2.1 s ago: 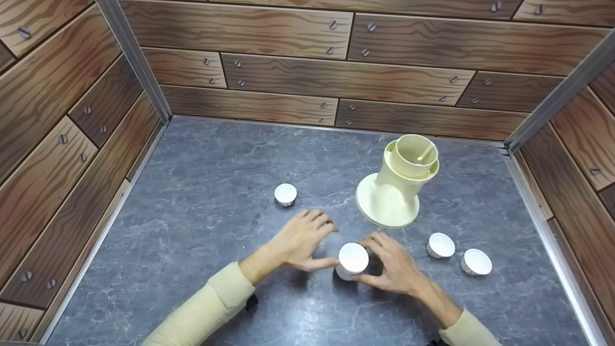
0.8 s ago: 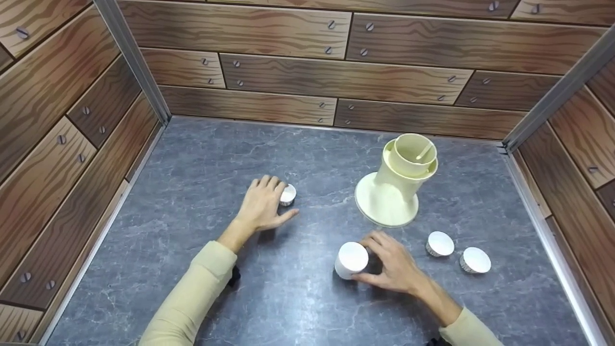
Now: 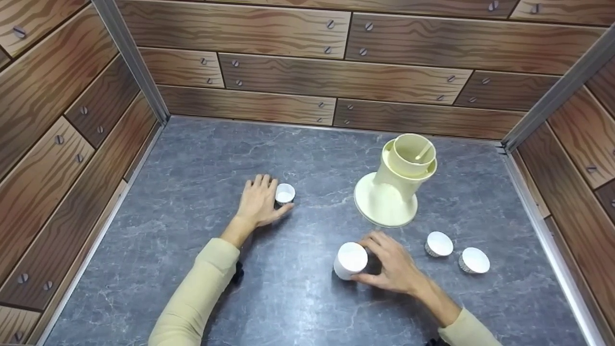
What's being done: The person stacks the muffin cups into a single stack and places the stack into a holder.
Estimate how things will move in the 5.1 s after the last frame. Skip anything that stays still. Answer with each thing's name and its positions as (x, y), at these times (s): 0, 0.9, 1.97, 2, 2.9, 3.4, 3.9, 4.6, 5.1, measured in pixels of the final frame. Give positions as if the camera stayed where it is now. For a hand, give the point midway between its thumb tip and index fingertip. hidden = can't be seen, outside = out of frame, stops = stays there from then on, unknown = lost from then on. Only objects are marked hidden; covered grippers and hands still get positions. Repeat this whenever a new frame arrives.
white paper muffin cup: (284, 194) (284, 194) (291, 198) (291, 198) (303, 209) (312, 218) (318, 224) (326, 229) (330, 231)
left hand: (294, 197) (293, 197) (299, 203) (300, 203) (312, 213) (321, 220) (327, 226) (335, 232) (339, 235)

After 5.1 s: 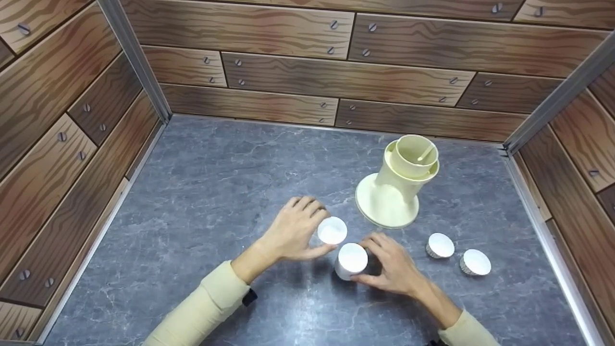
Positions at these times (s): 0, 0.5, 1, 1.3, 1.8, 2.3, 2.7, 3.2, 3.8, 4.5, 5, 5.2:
white paper muffin cup: (332, 232) (338, 237) (346, 242) (350, 246) (352, 254) stops
left hand: (340, 235) (345, 240) (354, 244) (358, 248) (362, 256) stops
right hand: (359, 264) (360, 264) (360, 264) (360, 261) (360, 263) (360, 263) (360, 263) (360, 264) (366, 266) (387, 255) (401, 246) (409, 243)

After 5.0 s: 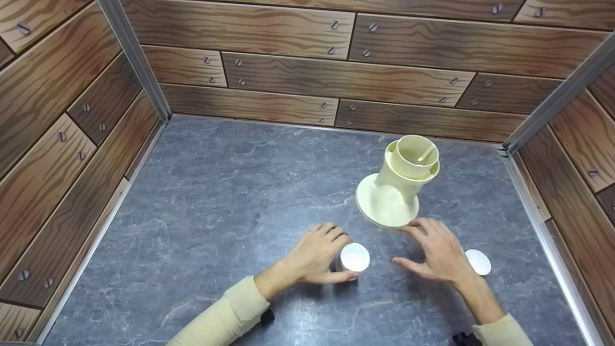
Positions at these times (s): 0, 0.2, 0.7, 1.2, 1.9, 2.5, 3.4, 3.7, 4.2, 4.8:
white paper muffin cup: (441, 247) (441, 247) (441, 247) (441, 247) (441, 247) (441, 246) (435, 246) (430, 246) (422, 245) (413, 245)
right hand: (402, 246) (409, 243) (431, 241) (441, 242) (444, 247) (444, 247) (440, 248) (436, 247) (427, 247) (418, 246)

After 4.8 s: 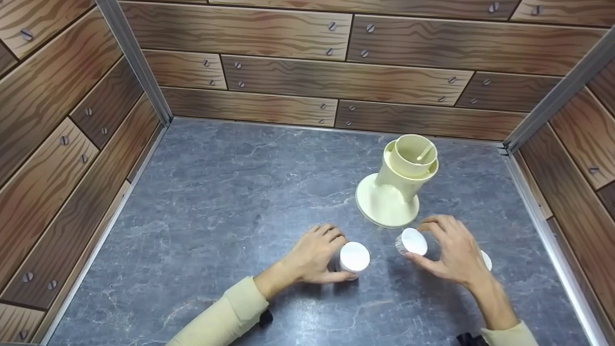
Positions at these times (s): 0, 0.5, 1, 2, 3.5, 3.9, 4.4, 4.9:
white paper muffin cup: (411, 243) (401, 243) (390, 245) (363, 254) (356, 256) stops
right hand: (418, 244) (408, 244) (396, 246) (370, 256) (362, 257) stops

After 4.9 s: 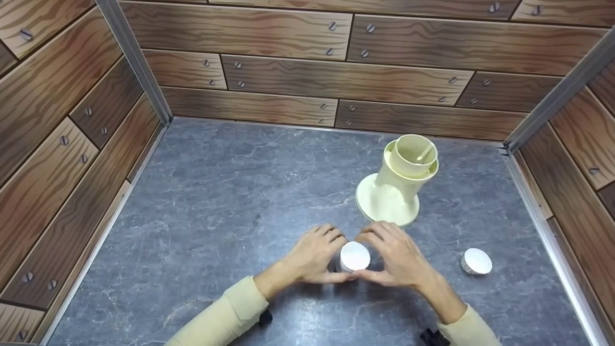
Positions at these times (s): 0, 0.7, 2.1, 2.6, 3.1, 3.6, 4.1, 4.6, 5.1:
right hand: (362, 258) (379, 254) (444, 243) (457, 244) (468, 247) (473, 254) (477, 260) stops

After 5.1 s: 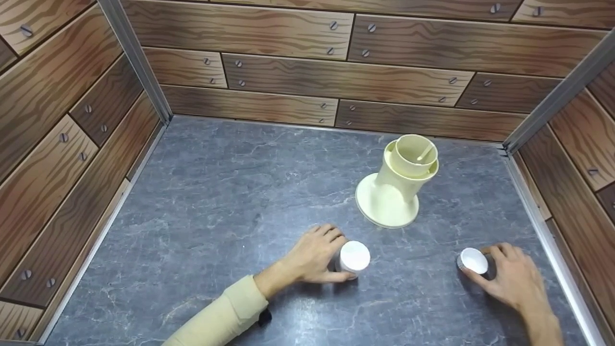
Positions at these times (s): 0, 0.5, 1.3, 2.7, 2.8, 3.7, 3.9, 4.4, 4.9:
white paper muffin cup: (473, 261) (463, 256) (445, 251) (409, 249) (407, 248) (388, 246) (385, 246) (375, 248) (369, 250)
right hand: (476, 263) (467, 259) (451, 254) (414, 250) (413, 250) (394, 247) (390, 248) (381, 250) (374, 252)

